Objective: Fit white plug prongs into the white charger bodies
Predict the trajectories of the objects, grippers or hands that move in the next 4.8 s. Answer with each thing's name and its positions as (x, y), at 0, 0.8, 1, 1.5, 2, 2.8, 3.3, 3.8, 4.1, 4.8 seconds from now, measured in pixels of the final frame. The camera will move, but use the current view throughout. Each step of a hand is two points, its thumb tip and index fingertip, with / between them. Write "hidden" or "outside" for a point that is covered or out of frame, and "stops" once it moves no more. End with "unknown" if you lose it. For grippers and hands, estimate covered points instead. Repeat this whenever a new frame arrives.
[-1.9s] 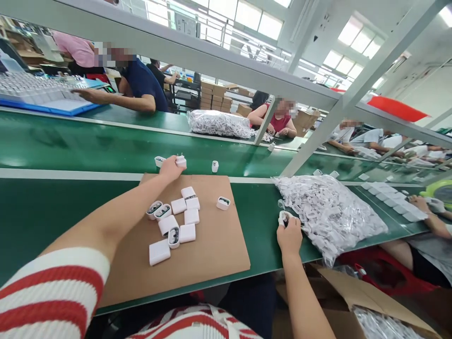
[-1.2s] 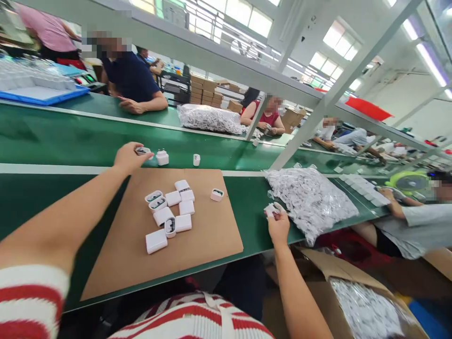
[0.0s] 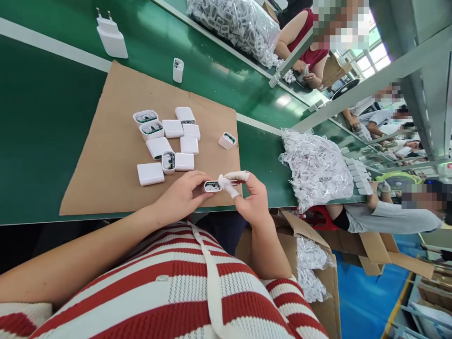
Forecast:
white charger body: (212, 186) (208, 188) (211, 185) (225, 188) (189, 129) (123, 22) stops
white charger body: (178, 70) (178, 70) (178, 70) (178, 70) (178, 70) outside (126, 98) (210, 194) (218, 188) (214, 189)
white plug prong piece: (225, 182) (213, 186) (215, 183) (222, 184) (188, 126) (117, 2) stops
white plug prong piece: hidden hidden hidden hidden hidden (280, 159) (270, 150) (251, 156) (238, 178) (223, 185)
left hand: (213, 193)/(216, 184) (213, 192)/(215, 188) (214, 191)/(215, 187) (207, 191)/(207, 182) unknown
right hand: (228, 186)/(226, 176) (223, 189)/(212, 192) (222, 186)/(216, 191) (240, 172)/(247, 154) (287, 154)/(292, 153) (279, 159)/(279, 157) (268, 152)/(266, 147) (258, 160)/(252, 146) (242, 186)/(242, 170) (228, 189)/(220, 185)

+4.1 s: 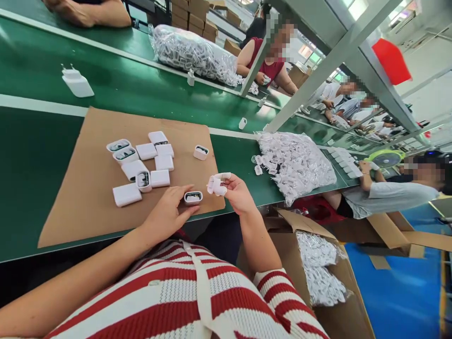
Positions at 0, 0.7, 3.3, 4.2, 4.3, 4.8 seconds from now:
white charger body: (193, 198) (192, 200) hidden (68, 82) stops
white charger body: (243, 123) (243, 123) hidden (165, 187) (173, 190) (190, 196)
white plug prong piece: (215, 186) (209, 195) hidden (57, 70) stops
white plug prong piece: (258, 169) (258, 169) (260, 152) (250, 166) (242, 170) (198, 191)
right hand: (213, 191)/(214, 177) (203, 197)/(194, 194) (248, 158)/(251, 152) (248, 164)/(245, 161) (242, 170)/(240, 166) (202, 191)/(204, 184)

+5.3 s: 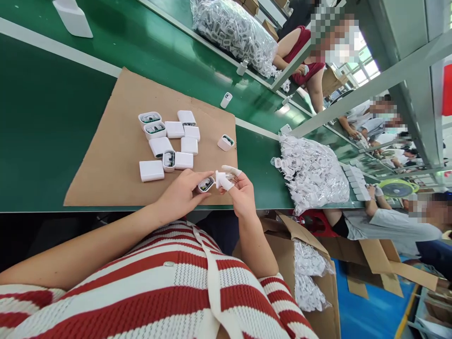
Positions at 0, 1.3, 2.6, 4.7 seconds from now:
white charger body: (206, 185) (205, 189) (205, 191) (117, 42)
white charger body: (226, 100) (226, 100) (226, 100) (159, 166)
white plug prong piece: (221, 180) (211, 188) (211, 189) (110, 26)
left hand: (210, 193)/(215, 172) (209, 195)/(202, 192) (210, 193)/(199, 193) (201, 184)/(202, 169)
right hand: (221, 179)/(223, 169) (216, 192)/(208, 194) (215, 192)/(211, 197) (265, 161)/(270, 149)

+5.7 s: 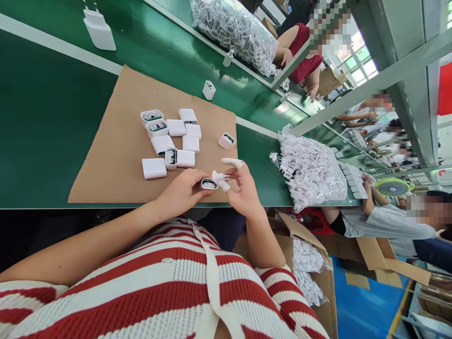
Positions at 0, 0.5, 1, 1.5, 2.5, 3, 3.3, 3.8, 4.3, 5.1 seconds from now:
white charger body: (209, 184) (207, 185) (207, 185) (207, 185) (160, 64) (159, 55) stops
white charger body: (209, 89) (209, 89) (209, 89) (209, 89) hidden hidden hidden (213, 182) (210, 182) (209, 180)
white plug prong piece: (218, 177) (213, 182) (212, 183) (212, 183) (158, 55) (154, 43) stops
white plug prong piece: hidden hidden hidden hidden (264, 156) (268, 152) (264, 154) (232, 173) (213, 178) (211, 177)
left hand: (213, 190)/(212, 181) (213, 190)/(213, 184) (213, 190)/(212, 184) (212, 188)/(212, 184) (170, 76)/(160, 60) (178, 48)/(149, 8) unknown
right hand: (222, 180)/(221, 166) (220, 185)/(210, 182) (218, 185)/(212, 190) (218, 185)/(209, 188) (264, 158)/(267, 152) (268, 151)/(269, 147) (268, 154)/(268, 149) (237, 175)/(232, 167) (222, 186)/(215, 188) (220, 182)/(215, 186)

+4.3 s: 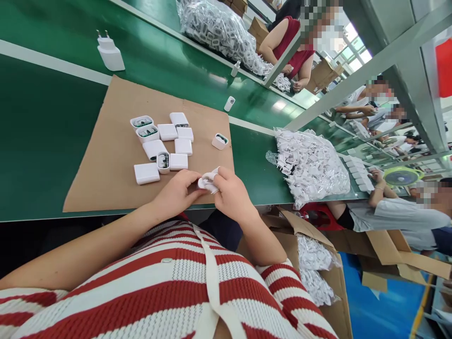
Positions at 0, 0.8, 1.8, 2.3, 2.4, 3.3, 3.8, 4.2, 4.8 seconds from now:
white charger body: (203, 184) (203, 182) (148, 91) (124, 51) stops
white charger body: (230, 104) (230, 104) (230, 104) (223, 54) (226, 54) (211, 184) (203, 182) (201, 184) (199, 183)
white plug prong piece: (208, 180) (206, 179) (145, 89) (115, 44) stops
white plug prong piece: hidden hidden (274, 156) (274, 152) (274, 153) (230, 181) (217, 178) (210, 182) (208, 182)
right hand: (216, 187)/(209, 189) (214, 183)/(209, 187) (270, 163)/(270, 156) (270, 154)/(273, 145) (271, 154)/(274, 146) (230, 180)/(233, 170) (214, 184)/(215, 175) (214, 185)/(212, 190) (213, 182)/(212, 190)

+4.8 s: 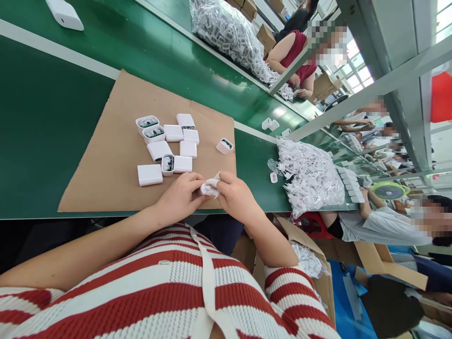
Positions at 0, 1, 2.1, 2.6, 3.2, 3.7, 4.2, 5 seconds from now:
white charger body: (206, 189) (197, 179) hidden hidden (153, 57) stops
white charger body: (266, 123) (266, 123) (266, 123) (267, 100) (295, 98) (221, 187) (212, 187) (206, 188)
white plug prong piece: (210, 186) (181, 168) hidden hidden (147, 45) stops
white plug prong piece: (273, 177) (273, 177) (271, 161) (271, 159) (275, 166) (248, 177) (223, 185) (212, 185)
left hand: (211, 194)/(211, 190) (203, 186)/(205, 177) unknown
right hand: (217, 187)/(215, 195) (206, 178)/(209, 177) (262, 163)/(267, 157) (265, 162)/(267, 159) (270, 165)/(275, 159) (248, 178)/(247, 170) (225, 186)/(225, 176) (220, 188)/(207, 184)

